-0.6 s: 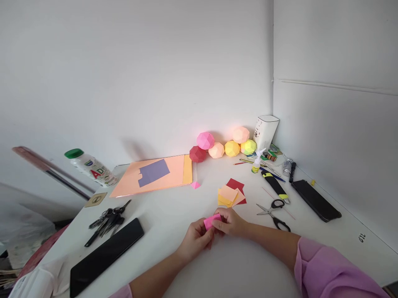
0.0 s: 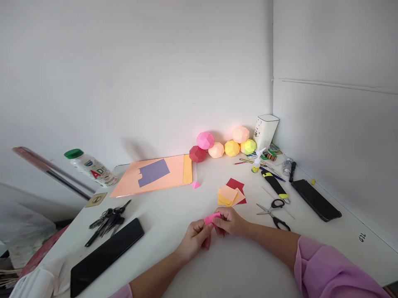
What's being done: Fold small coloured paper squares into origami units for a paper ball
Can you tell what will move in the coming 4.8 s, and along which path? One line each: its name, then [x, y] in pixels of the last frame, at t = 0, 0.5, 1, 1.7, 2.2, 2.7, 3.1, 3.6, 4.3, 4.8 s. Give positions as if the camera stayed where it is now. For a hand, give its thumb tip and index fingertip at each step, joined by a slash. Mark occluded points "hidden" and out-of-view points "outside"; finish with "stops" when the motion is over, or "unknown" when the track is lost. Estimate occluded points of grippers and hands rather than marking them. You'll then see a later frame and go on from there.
left hand: [213, 223]/[208, 239] [205, 215]/[206, 212] [210, 217]/[208, 215] [212, 218]/[210, 217] [207, 212]/[210, 219] [208, 214]/[211, 223] [213, 218]/[213, 221] stops
right hand: [213, 220]/[218, 225] [213, 216]/[211, 221] [214, 219]/[206, 219] [215, 220]/[210, 219] [215, 226]/[208, 218] [211, 222]/[212, 224] [213, 218]/[214, 221] [213, 217]/[214, 221] [213, 216]/[217, 221] [213, 215]/[219, 220]

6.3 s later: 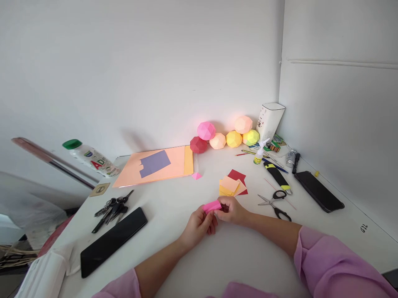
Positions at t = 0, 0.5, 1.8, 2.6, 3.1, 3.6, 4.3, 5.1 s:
small pink paper square: [212, 206] [213, 207] [213, 204] [211, 203] [211, 201] [215, 205] [219, 214] [213, 211]
left hand: [216, 210]/[214, 219] [216, 211]/[215, 221] [214, 211]/[212, 215] [210, 206]/[199, 210] [208, 205]/[207, 200] [212, 209]/[215, 208] [214, 213]/[207, 212] [212, 213]/[214, 201]
right hand: [215, 214]/[219, 214] [219, 215]/[221, 214] [219, 209]/[221, 211] [216, 209]/[221, 212] [221, 204]/[221, 203] [216, 206]/[217, 208] [220, 212]/[225, 212] [215, 208]/[219, 214]

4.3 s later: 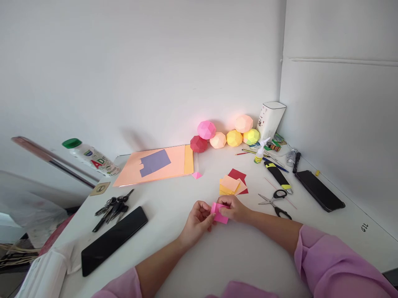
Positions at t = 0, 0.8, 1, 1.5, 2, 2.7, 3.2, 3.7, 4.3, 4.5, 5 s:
small pink paper square: [220, 213] [213, 210] [213, 210] [215, 209] [215, 203] [210, 208] [214, 203] stops
left hand: [215, 212]/[207, 211] [213, 212]/[215, 200] [213, 211]/[215, 202] [213, 210]/[216, 202] [209, 204]/[209, 199] [207, 202]/[212, 210] [212, 206]/[215, 204] [213, 206]/[215, 211] [213, 206]/[215, 210] [211, 204]/[214, 208] [211, 204]/[214, 207]
right hand: [220, 212]/[226, 211] [216, 208]/[220, 213] [216, 207]/[215, 213] [216, 207]/[218, 212] [219, 205]/[225, 208] [214, 217]/[212, 217] [214, 209]/[211, 209] [214, 208]/[213, 208] [215, 207]/[215, 200] [215, 204]/[215, 193] [215, 203]/[216, 208]

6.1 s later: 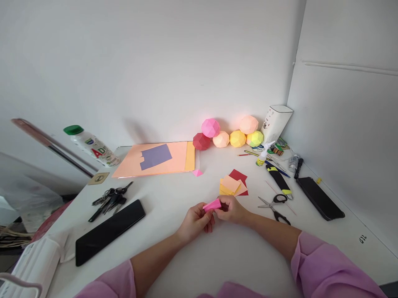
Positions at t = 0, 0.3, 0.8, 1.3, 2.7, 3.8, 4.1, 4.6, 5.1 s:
left hand: [214, 208]/[211, 214] [213, 208]/[210, 214] [214, 209]/[211, 215] [209, 207]/[206, 213] [208, 203]/[201, 205] [213, 207]/[206, 214] [212, 208]/[205, 211] [211, 212]/[213, 198] [213, 210]/[216, 204]
right hand: [216, 212]/[215, 212] [219, 211]/[219, 210] [214, 212]/[214, 212] [216, 206]/[220, 208] [217, 202]/[220, 208] [216, 213]/[220, 215] [215, 208]/[219, 213] stops

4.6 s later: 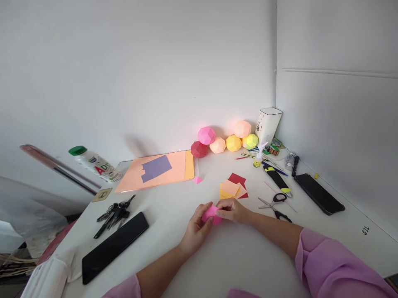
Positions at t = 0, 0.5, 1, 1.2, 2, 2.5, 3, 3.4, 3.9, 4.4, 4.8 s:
small pink paper square: [213, 214] [213, 214] [213, 215] [213, 216] [215, 218] [214, 215] [215, 216] [215, 218] stops
left hand: [212, 217]/[213, 203] [214, 214]/[217, 208] [214, 215]/[218, 213] [214, 215]/[218, 215] [214, 216]/[219, 215] [215, 214]/[215, 216] [214, 213]/[213, 212] [213, 212]/[211, 212] [212, 211]/[209, 215] [204, 208]/[202, 215] [214, 213]/[211, 219]
right hand: [216, 214]/[217, 217] [216, 212]/[216, 215] [216, 212]/[216, 209] [216, 211]/[217, 211] [216, 211]/[217, 213] [216, 209]/[216, 212] [215, 211]/[209, 211] [215, 211]/[211, 213] [214, 211]/[212, 214] stops

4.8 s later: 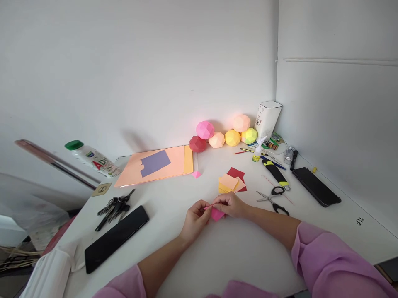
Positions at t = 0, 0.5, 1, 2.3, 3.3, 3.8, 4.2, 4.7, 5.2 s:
left hand: [213, 206]/[211, 211] [210, 208]/[208, 213] [214, 210]/[210, 215] [207, 201]/[205, 199] [208, 205]/[204, 206] [212, 208]/[212, 198] [213, 207]/[214, 200] [213, 207]/[216, 211] [213, 208]/[214, 214]
right hand: [213, 206]/[213, 210] [219, 205]/[221, 208] [215, 209]/[216, 211] [215, 203]/[218, 202] [213, 212]/[217, 208] [214, 207]/[220, 212] [215, 205]/[215, 209] [215, 204]/[215, 199] [216, 203]/[215, 203]

